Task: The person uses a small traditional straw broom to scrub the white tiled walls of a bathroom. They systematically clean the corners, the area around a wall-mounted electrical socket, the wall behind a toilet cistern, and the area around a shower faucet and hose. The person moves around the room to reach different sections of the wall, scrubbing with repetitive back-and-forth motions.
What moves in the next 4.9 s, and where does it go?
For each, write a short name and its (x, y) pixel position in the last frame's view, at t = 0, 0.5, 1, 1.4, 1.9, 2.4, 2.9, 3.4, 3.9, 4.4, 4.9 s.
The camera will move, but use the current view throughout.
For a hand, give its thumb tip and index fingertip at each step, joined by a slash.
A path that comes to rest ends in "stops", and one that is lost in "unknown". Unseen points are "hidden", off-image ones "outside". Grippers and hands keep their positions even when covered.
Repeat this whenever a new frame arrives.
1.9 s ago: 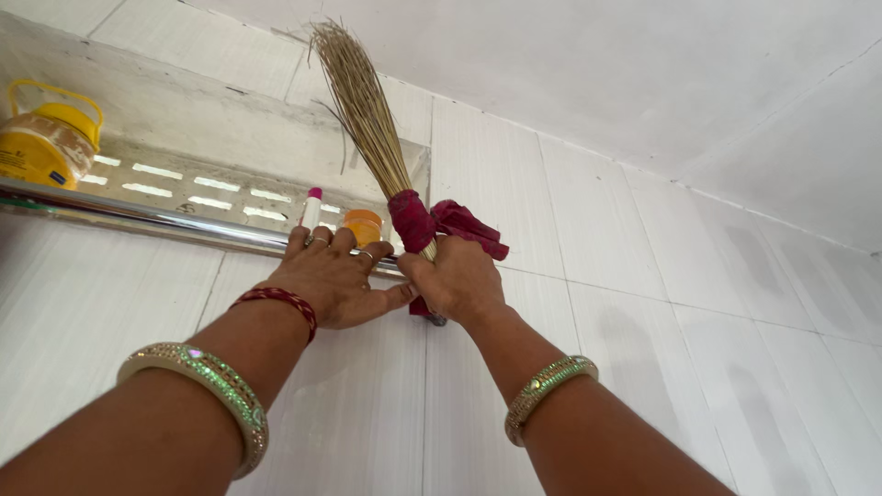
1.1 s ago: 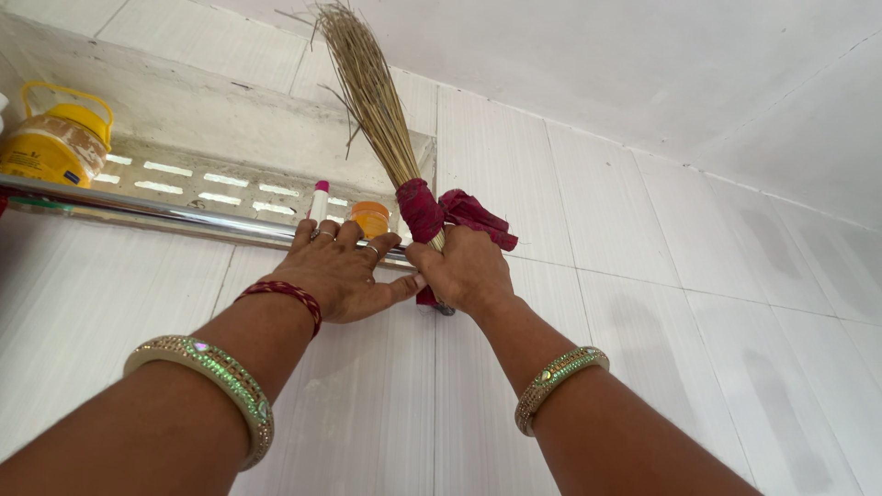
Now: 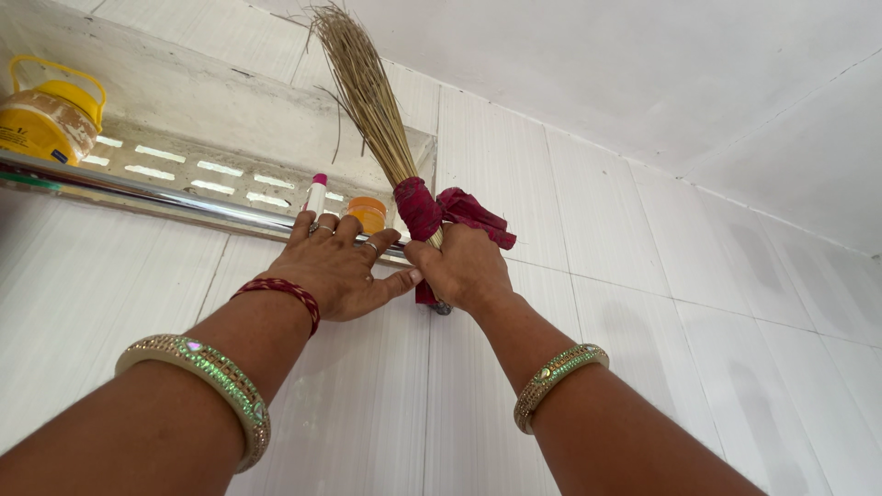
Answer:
straw broom with magenta cloth wrap: (398, 163) (396, 165) (398, 169) (394, 177) (389, 183) (392, 186) (408, 183) (469, 188) (465, 207) (472, 208) (517, 209)
left hand: (419, 277)/(394, 234) (416, 279)/(393, 237) (417, 284)/(394, 238) (417, 287)/(396, 240) (419, 303)/(394, 244) (407, 317)/(399, 238) (421, 319)/(423, 235) (416, 275)/(402, 236) (438, 260)/(409, 240) (417, 248)/(403, 249) (426, 272)/(410, 240)
right hand: (411, 250)/(436, 261) (410, 253)/(435, 263) (415, 255)/(436, 264) (417, 261)/(443, 269) (416, 263)/(442, 267) (420, 263)/(441, 261) (446, 252)/(461, 246) (494, 235)/(519, 206) (485, 254)/(504, 226) (497, 270)/(511, 245) (518, 266)/(549, 247)

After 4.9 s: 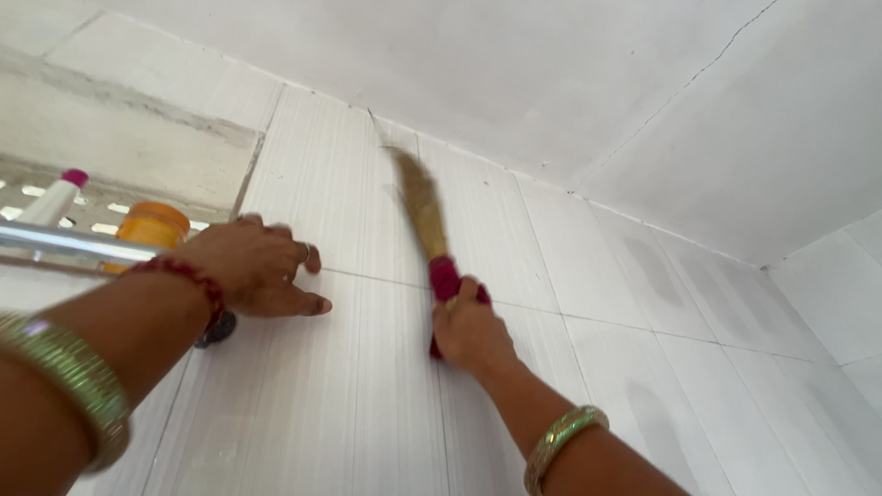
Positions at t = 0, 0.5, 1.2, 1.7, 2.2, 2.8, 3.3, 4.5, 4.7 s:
straw broom with magenta cloth wrap: (436, 241) (310, 294) (330, 233) (464, 220) (403, 202) (387, 187) (380, 214) (479, 236) (507, 244)
left hand: (325, 308)/(309, 271) (355, 258)/(350, 213) (364, 256)/(344, 211) (363, 273)/(350, 208) (364, 257)/(345, 186) (343, 314)/(334, 260) (340, 309)/(321, 218) (367, 313)/(334, 262) (362, 313)/(330, 263)
right hand: (437, 303)/(470, 282) (358, 355)/(380, 305) (375, 298)/(395, 247) (467, 261)/(492, 257) (437, 264)/(456, 234) (423, 227)/(435, 209) (416, 271)/(435, 250) (492, 270)/(518, 261) (509, 277)/(538, 273)

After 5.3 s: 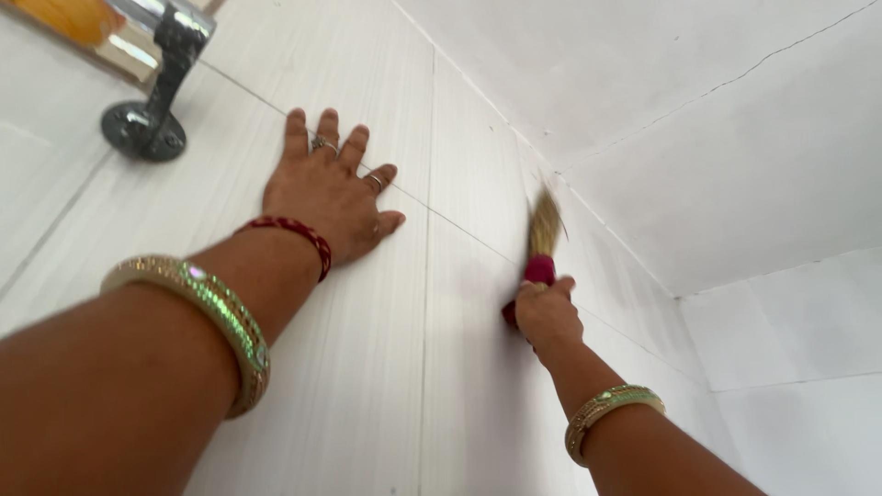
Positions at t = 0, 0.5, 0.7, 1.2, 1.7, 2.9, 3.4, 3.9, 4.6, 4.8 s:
straw broom with magenta cloth wrap: (542, 247) (503, 223) (588, 313) (491, 209) (586, 261) (531, 279) (592, 281) (571, 235) (661, 339) (648, 322)
left hand: (396, 214)/(389, 163) (401, 223)/(398, 164) (404, 236)/(402, 170) (444, 269)/(444, 206) (437, 272)/(431, 216) (524, 313)/(525, 279) (522, 316)/(530, 277) (533, 288)/(532, 243) (541, 298)/(533, 263) (539, 301)/(530, 270)
right hand: (527, 281)/(557, 288) (508, 299)/(536, 279) (565, 343)/(594, 346) (508, 281)/(527, 263) (577, 308)/(593, 305) (555, 328)/(565, 308) (607, 334)/(621, 310) (588, 270)/(591, 267) (657, 360)/(662, 366) (649, 344)/(649, 354)

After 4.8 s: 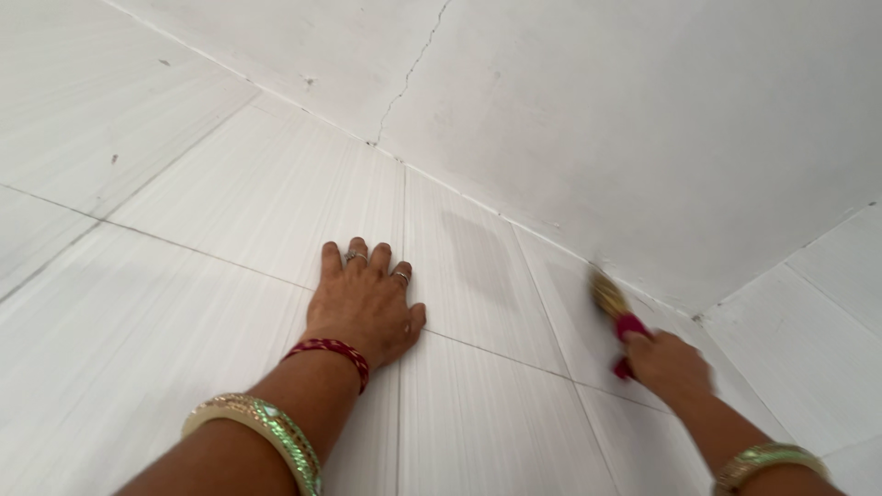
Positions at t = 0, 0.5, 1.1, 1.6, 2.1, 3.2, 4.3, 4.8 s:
straw broom with magenta cloth wrap: (620, 310) (394, 243) (639, 352) (481, 311) (712, 396) outside outside outside
left hand: (418, 306)/(399, 267) (410, 316)/(400, 246) (423, 340)/(406, 289) (428, 391)/(435, 280) (459, 445)/(456, 369) outside outside outside
right hand: (633, 340)/(642, 355) (438, 321)/(450, 289) (641, 384)/(661, 402) (521, 389)/(535, 357) (755, 436)/(792, 470) outside outside outside

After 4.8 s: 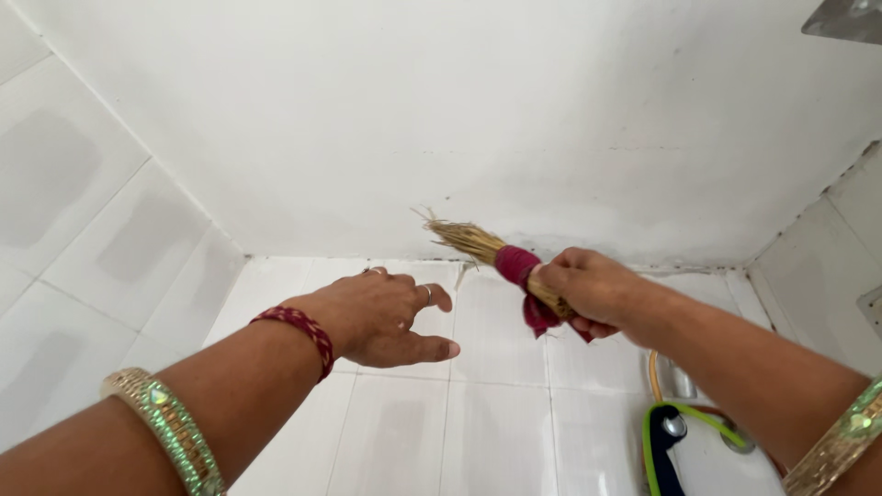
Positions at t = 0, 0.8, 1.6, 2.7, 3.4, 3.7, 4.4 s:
straw broom with magenta cloth wrap: (498, 254) (487, 245) (484, 268) (490, 306) (490, 280) (390, 281) (472, 298)
left hand: (453, 353)/(441, 307) (507, 257)/(495, 276) (457, 293)/(446, 281) (472, 319)/(473, 300) (474, 290)/(484, 285) (380, 303)/(379, 291) (460, 319)/(460, 300)
right hand: (540, 270)/(545, 289) (511, 274)/(512, 284) (534, 291)/(528, 299) (526, 360)/(524, 323) (533, 365)/(530, 332) stops

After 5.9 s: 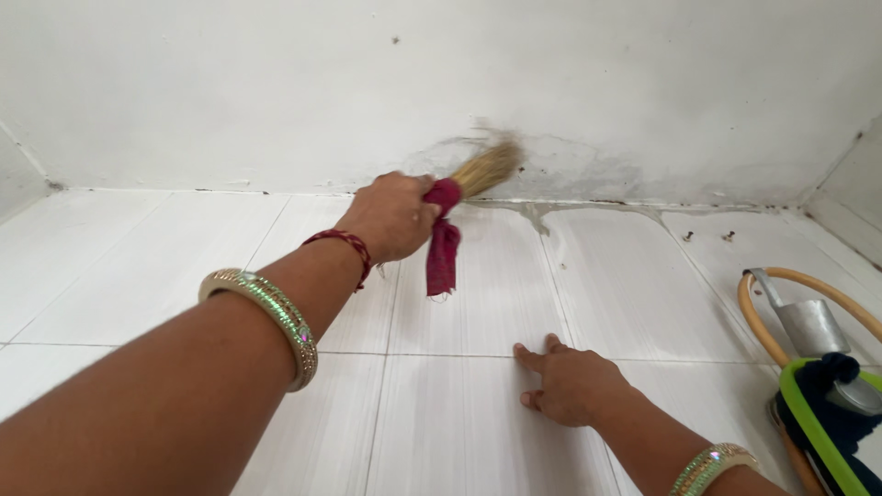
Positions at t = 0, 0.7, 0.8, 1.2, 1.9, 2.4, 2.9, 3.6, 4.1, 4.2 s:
straw broom with magenta cloth wrap: (459, 186) (218, 262) (257, 266) (473, 312) (460, 298) (289, 289) (12, 172) (15, 243) outside outside
left hand: (435, 203)/(432, 190) (215, 281)/(192, 301) (253, 299)/(235, 293) (440, 350)/(445, 312) (458, 350)/(438, 307) (235, 332)/(250, 294) outside outside outside outside
right hand: (527, 399)/(519, 346) (525, 400)/(519, 354) (523, 399)/(517, 353) (530, 399)/(521, 354) (495, 343)/(494, 360) (307, 359)/(312, 317) (190, 359)/(197, 319) (77, 391)/(144, 337) (55, 395)/(125, 348) (45, 396)/(112, 342)

